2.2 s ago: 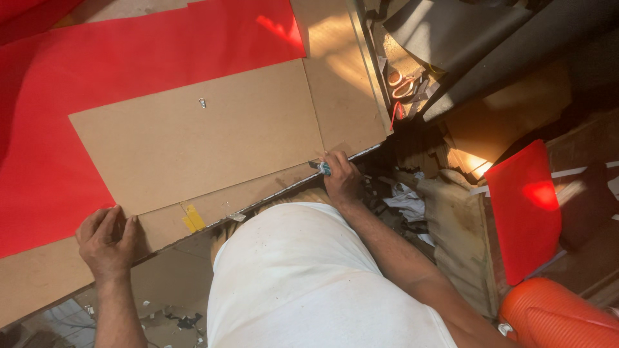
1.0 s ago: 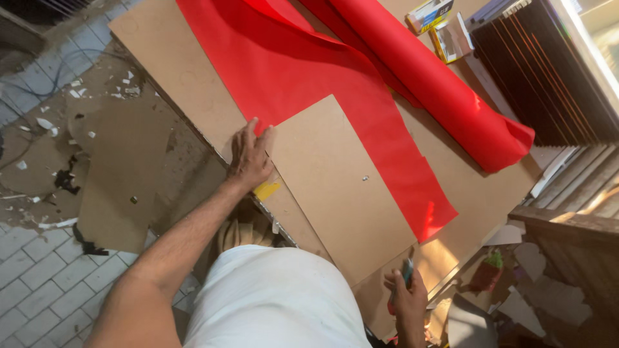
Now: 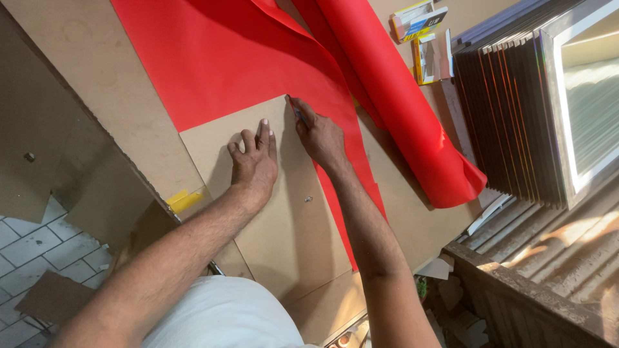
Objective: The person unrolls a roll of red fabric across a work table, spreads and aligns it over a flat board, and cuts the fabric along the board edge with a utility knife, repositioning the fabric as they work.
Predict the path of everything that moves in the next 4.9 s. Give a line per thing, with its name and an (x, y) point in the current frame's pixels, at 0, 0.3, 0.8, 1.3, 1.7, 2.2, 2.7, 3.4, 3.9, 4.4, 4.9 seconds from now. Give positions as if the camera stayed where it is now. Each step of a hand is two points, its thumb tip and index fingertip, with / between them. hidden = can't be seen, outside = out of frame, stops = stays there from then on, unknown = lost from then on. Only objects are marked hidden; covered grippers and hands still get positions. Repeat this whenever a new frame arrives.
teal and red utility knife: (297, 113) (295, 112) (315, 165) (314, 217) (313, 258) (312, 308) (205, 199) hidden hidden hidden hidden
left hand: (252, 176)/(267, 133) (251, 178)/(266, 132) (261, 194)/(268, 133) (263, 197)/(264, 134) (265, 195)/(267, 132) (266, 200)/(298, 160) (258, 164)/(287, 162) (259, 171)/(289, 179) (255, 165)/(291, 178) (257, 167)/(286, 181) (257, 160)/(291, 178)
right hand: (297, 121)/(298, 99) (296, 118)/(295, 95) (317, 170)/(313, 147) (355, 272)/(354, 250) (359, 305)/(364, 277) (307, 311)/(322, 294) (199, 200)/(220, 191) (264, 110)/(288, 114) (261, 110)/(289, 112) (255, 113)/(282, 117) (178, 137)/(206, 142)

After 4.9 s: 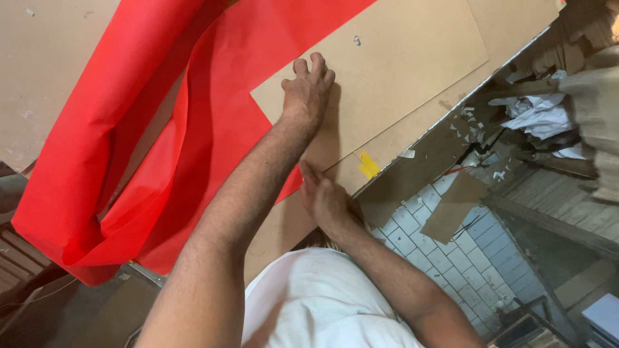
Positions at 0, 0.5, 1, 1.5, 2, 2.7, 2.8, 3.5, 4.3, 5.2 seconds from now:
teal and red utility knife: hidden (322, 208) (305, 184) stops
rectangular brown template board: (372, 70) (372, 70) (372, 70) (369, 66) (375, 63) (451, 48) stops
rectangular piece of red fabric: hidden hidden hidden hidden (397, 102) outside outside outside outside outside
left hand: (309, 109)/(322, 68) (298, 98)/(298, 85) (287, 153)/(258, 131) (276, 159)/(265, 132) (277, 161)/(265, 131) (471, 120)/(469, 83) outside outside outside (542, 85)/(536, 70)
right hand: (303, 183)/(302, 160) (318, 212)/(305, 191) (352, 145)/(354, 121) (446, 43)/(474, 11) outside/(471, 8) outside outside outside outside outside

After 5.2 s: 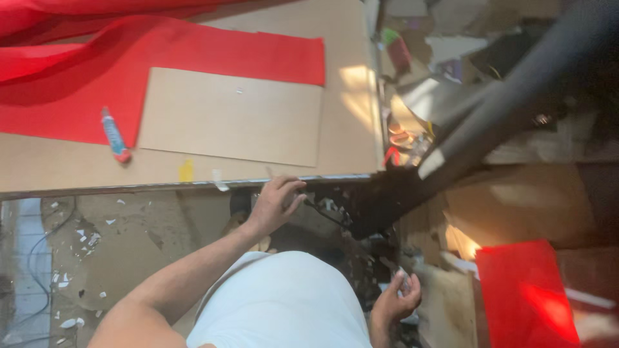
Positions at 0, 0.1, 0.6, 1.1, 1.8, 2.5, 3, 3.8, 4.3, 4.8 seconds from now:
rectangular brown template board: (232, 116) (232, 116) (220, 111) (280, 94) (48, 118) (2, 96) (20, 94) (25, 86) (150, 103) (133, 82)
partly unrolled roll of red fabric: (106, 53) (106, 53) (70, 49) (66, 52) (58, 35) (83, 33) (71, 23) (85, 17) (90, 25) (104, 31)
left hand: (301, 198)/(300, 184) (242, 168)/(238, 154) (134, 136)/(116, 110) (152, 144)/(132, 119) outside outside outside outside outside outside
right hand: (401, 274)/(414, 279) (372, 237)/(385, 236) (285, 155)/(324, 151) (373, 106)/(374, 105) (177, 152)/(186, 148) (124, 156)/(138, 138) (141, 143)/(148, 140) (124, 89)/(124, 96) (247, 121)/(245, 123) (223, 100)/(239, 92)

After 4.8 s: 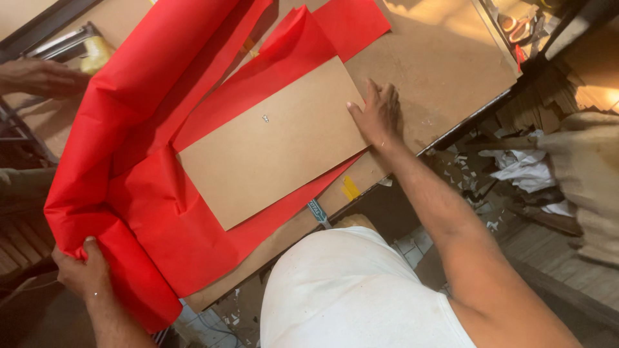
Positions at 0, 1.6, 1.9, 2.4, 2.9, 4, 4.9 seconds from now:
teal and red utility knife: (317, 212) (362, 110) (363, 79) outside outside (392, 120) (388, 57)
rectangular brown template board: (276, 142) (275, 139) (275, 139) (275, 139) (275, 139) (289, 162) (295, 147)
partly unrolled roll of red fabric: (169, 111) (167, 93) (166, 80) (188, 90) (183, 103) (202, 136) (206, 126)
left hand: (89, 236)/(63, 236) (113, 227)/(68, 243) (112, 224)/(61, 244) unknown
right hand: (348, 104)/(358, 87) (366, 114)/(370, 108) (356, 85)/(373, 65) outside outside (379, 127)/(387, 103) (379, 67)/(386, 59)

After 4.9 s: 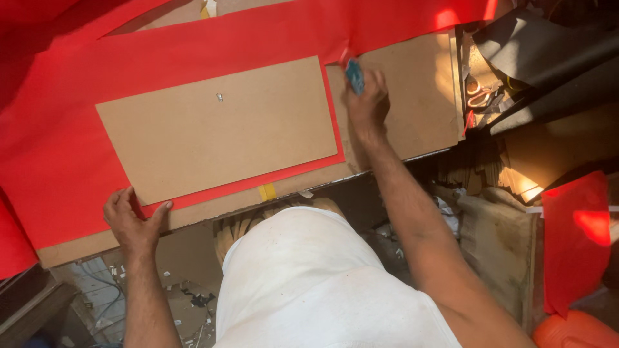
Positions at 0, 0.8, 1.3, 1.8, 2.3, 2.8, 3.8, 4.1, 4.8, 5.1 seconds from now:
teal and red utility knife: (353, 74) (340, 166) (341, 163) (343, 161) (344, 161) (344, 161) (377, 159) (341, 166) (337, 172) (339, 171)
rectangular brown template board: (222, 130) (233, 137) (231, 137) (236, 137) (237, 137) (239, 136) (231, 135) (235, 134) (230, 138) (229, 140)
partly unrolled roll of red fabric: (145, 58) (25, 139) stops
left hand: (170, 206)/(130, 189) (169, 216)/(141, 202) (167, 212)/(139, 197) (170, 213)/(143, 197) (172, 212)/(145, 196) (169, 210)/(145, 196) (167, 214)/(140, 197) (163, 215)/(135, 200) (162, 221)/(135, 205) (163, 219)/(138, 205)
right hand: (345, 80)/(355, 75) (346, 171)/(345, 155) (339, 166)/(343, 150) (338, 164)/(345, 152) (339, 163)/(345, 151) (335, 161)/(343, 151) (360, 158)/(367, 150) (348, 171)/(348, 157) (348, 173)/(344, 159) (344, 169)/(345, 158)

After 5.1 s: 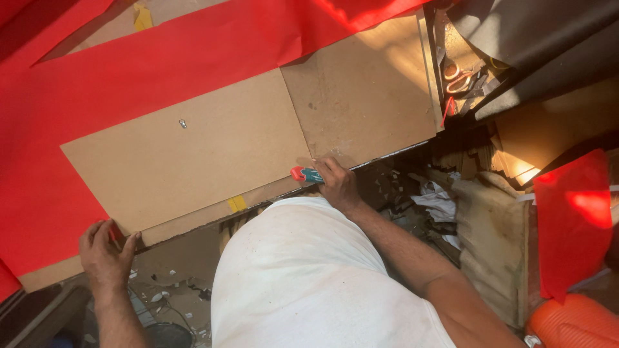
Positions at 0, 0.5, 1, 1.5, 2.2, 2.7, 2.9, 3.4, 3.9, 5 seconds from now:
teal and red utility knife: (309, 175) (309, 172) (308, 172) (308, 172) (236, 151) (225, 129) (165, 110) (70, 127) (80, 125) hidden
rectangular brown template board: (192, 152) (200, 149) (202, 145) (197, 148) (192, 144) (172, 163) stops
left hand: (138, 236)/(110, 225) (134, 232)/(108, 218) (133, 233)/(108, 218) (133, 234)/(116, 221) (131, 222)/(121, 223) (155, 170)/(101, 172) (171, 156)/(104, 154) (157, 168)/(124, 157) (158, 170)/(120, 159) (179, 164)/(105, 152)
right hand: (314, 172)/(314, 161) (316, 172)/(311, 162) (313, 170)/(310, 163) (316, 171)/(310, 162) (248, 153)/(234, 154) (230, 138)/(223, 128) (169, 122)/(177, 119) (75, 128)/(51, 124) (82, 129)/(55, 130) (292, 61)/(260, 63)

